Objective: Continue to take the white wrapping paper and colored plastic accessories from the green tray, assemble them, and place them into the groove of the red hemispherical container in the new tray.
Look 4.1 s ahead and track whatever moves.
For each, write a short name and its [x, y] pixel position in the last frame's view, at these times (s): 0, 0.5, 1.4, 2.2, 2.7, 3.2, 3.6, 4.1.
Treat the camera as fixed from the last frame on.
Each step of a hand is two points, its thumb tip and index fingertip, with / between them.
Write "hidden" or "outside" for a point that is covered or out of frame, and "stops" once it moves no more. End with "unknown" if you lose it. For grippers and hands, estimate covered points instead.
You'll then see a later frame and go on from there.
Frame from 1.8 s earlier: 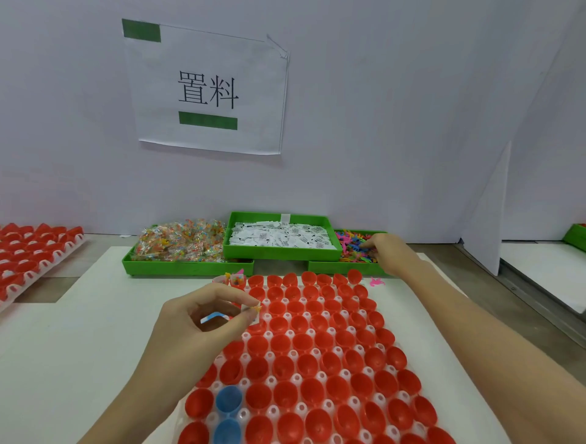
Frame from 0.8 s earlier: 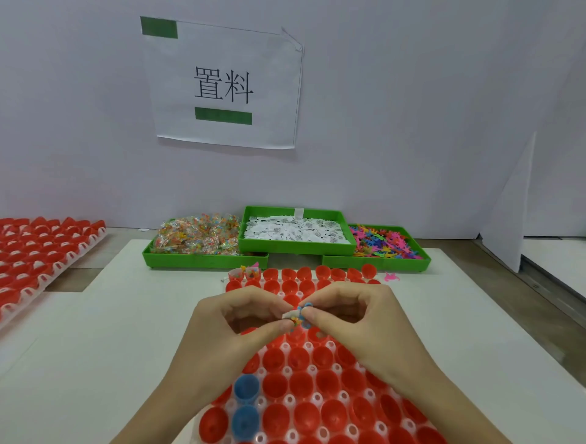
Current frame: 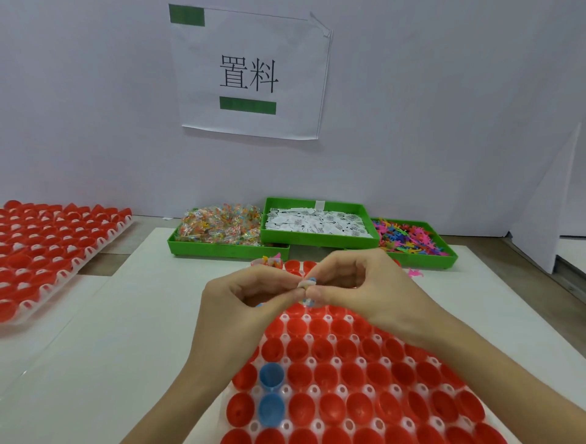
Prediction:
clear packet with white paper: [307, 291] [299, 247] hidden hidden [292, 266] stops
left hand: [303, 292]/[301, 278] [312, 278]/[303, 292] [309, 276]/[294, 300] [309, 276]/[292, 300] [310, 277]/[294, 300] [288, 259]/[282, 276] [240, 239]/[241, 233] [251, 233]/[253, 227]
right hand: [309, 292]/[307, 282] [303, 246]/[301, 241] [289, 265]/[290, 259] [289, 263]/[292, 257] [289, 256]/[288, 258] [351, 238]/[341, 250] [427, 253]/[404, 263] [416, 260]/[403, 274]

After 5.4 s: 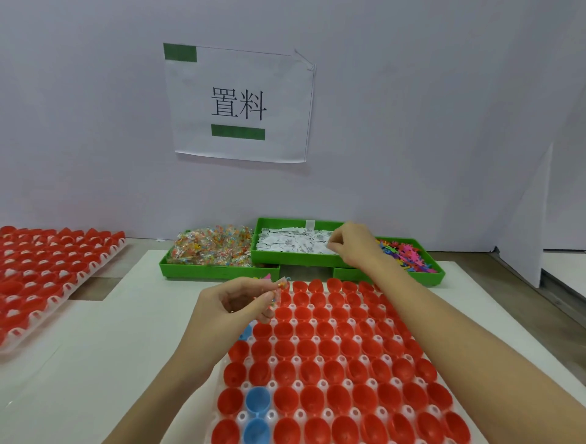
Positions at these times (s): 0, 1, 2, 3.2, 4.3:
small clear candy packet: [274, 298] [271, 307] [307, 324] [295, 317] [295, 311]
white paper slip: hidden [331, 247] [303, 315] [292, 309] [295, 305]
pink plastic toy: hidden hidden hidden [395, 257] [302, 301]
left hand: [272, 293]/[278, 284] [270, 297]/[277, 289] [309, 320]/[309, 304] [293, 307]/[297, 300] [297, 308]/[293, 302]
right hand: [326, 246]/[331, 249] [329, 250]/[332, 247] [354, 303]/[341, 306] [396, 259]/[395, 259] [303, 310]/[304, 308]

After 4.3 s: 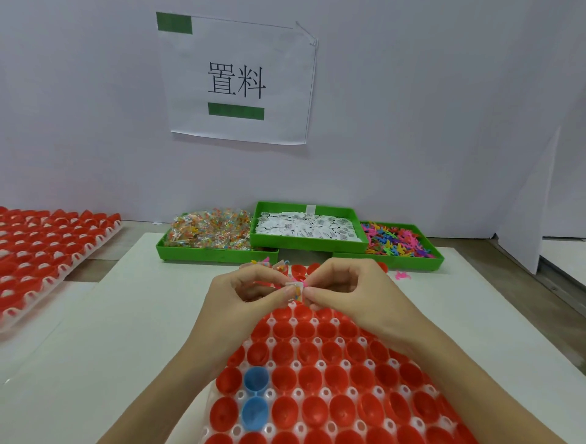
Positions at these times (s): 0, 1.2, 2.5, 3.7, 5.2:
small clear candy packet: [295, 292] [307, 300] [295, 269] stops
white paper slip: [294, 287] [307, 293] hidden hidden hidden
pink plastic toy: [301, 283] [313, 290] hidden hidden hidden
left hand: [297, 289]/[292, 284] [306, 298]/[300, 278] [311, 300]/[312, 285] [203, 254]/[204, 248] [229, 270]/[228, 259]
right hand: [303, 292]/[304, 290] [308, 299]/[305, 288] [293, 269]/[297, 264] [342, 242]/[332, 248] [373, 250]/[356, 246]

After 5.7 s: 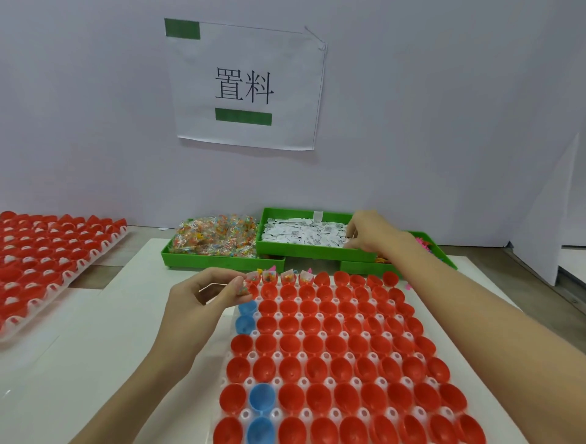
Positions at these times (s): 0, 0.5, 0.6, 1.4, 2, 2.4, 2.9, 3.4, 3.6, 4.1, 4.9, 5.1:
small clear candy packet: [245, 287] [252, 290] [256, 290] [329, 348] [313, 327] [287, 310] [286, 309] [292, 309] [292, 310] [295, 310] [308, 305] [324, 292]
white paper slip: [348, 242] [354, 226] [362, 223] [329, 334] [311, 320] [286, 304] [285, 304] [291, 304] [291, 305] [292, 303] [304, 298] [322, 284]
green plastic toy: hidden hidden hidden hidden hidden hidden [394, 259] [403, 249] [403, 246] [301, 291] [310, 293] [330, 281]
left hand: [239, 279]/[244, 278] [249, 279]/[252, 276] [253, 281]/[257, 274] [322, 349]/[326, 314] [308, 330]/[307, 322] [286, 310]/[278, 310] [286, 309]/[277, 308] [291, 311]/[285, 308] [293, 313]/[289, 306] [290, 309]/[288, 300] [302, 310]/[296, 298] [321, 290]/[316, 282]
right hand: [345, 247]/[354, 242] [351, 228]/[352, 230] [358, 225]/[357, 230] [332, 337]/[322, 333] [388, 273]/[372, 272] [392, 252]/[395, 251] [392, 259]/[399, 261] [407, 252]/[406, 252] [408, 252]/[409, 249] [305, 303]/[310, 299] [315, 300]/[306, 293] [328, 289]/[323, 279]

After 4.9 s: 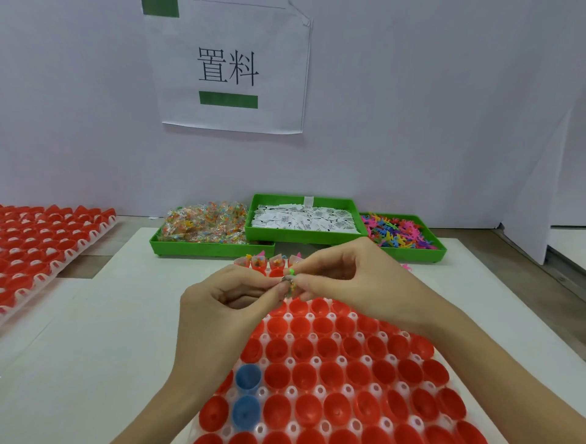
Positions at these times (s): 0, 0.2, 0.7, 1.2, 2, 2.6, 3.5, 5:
small clear candy packet: [291, 286] [308, 272] [341, 259] [308, 254] [313, 262] stops
white paper slip: [287, 279] [306, 265] [339, 260] [307, 255] hidden hidden hidden hidden
green plastic toy: [292, 274] [313, 261] [344, 251] [307, 248] [312, 258] stops
left hand: [285, 290]/[280, 279] [304, 271]/[299, 263] [323, 288]/[324, 282] [332, 292]/[325, 279] [337, 297]/[327, 277] [334, 291]/[327, 278] [220, 245]/[226, 226] [235, 302]/[244, 271]
right hand: [298, 281]/[289, 274] [311, 270]/[308, 261] [344, 258]/[342, 250] [310, 251]/[306, 244] [310, 259]/[310, 253] [314, 259]/[312, 256] [330, 245]/[318, 246] [363, 224]/[347, 223]

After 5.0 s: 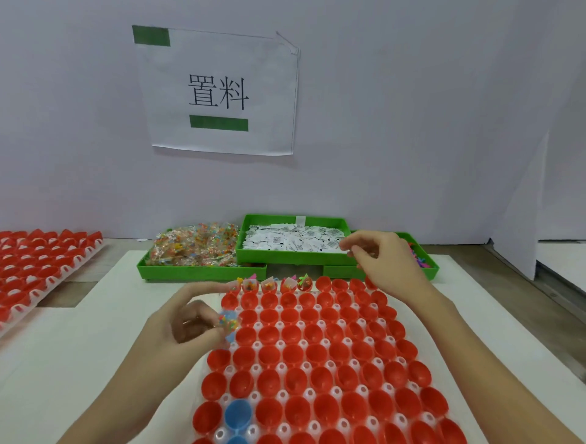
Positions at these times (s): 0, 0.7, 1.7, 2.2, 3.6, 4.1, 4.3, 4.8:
small clear candy packet: [228, 323] [212, 310] [252, 324] [297, 326] [264, 325] [288, 344] [291, 355] [328, 332]
white paper slip: hidden [330, 246] [310, 305] [296, 318] [261, 318] [284, 338] [286, 346] [325, 325]
pink plastic toy: hidden hidden hidden hidden [375, 236] [296, 331] [294, 340] [328, 320]
left hand: [224, 332]/[234, 299] [215, 314]/[223, 304] [245, 331]/[254, 315] [293, 331]/[299, 313] [260, 330]/[260, 319] [282, 357]/[284, 333] [286, 358]/[286, 318] [333, 337]/[334, 318]
right hand: [355, 245]/[339, 245] [330, 249]/[333, 250] [318, 307]/[315, 299] [306, 315]/[295, 315] [381, 237]/[377, 238] [306, 335]/[298, 331] [302, 350]/[298, 346] [336, 328]/[330, 327]

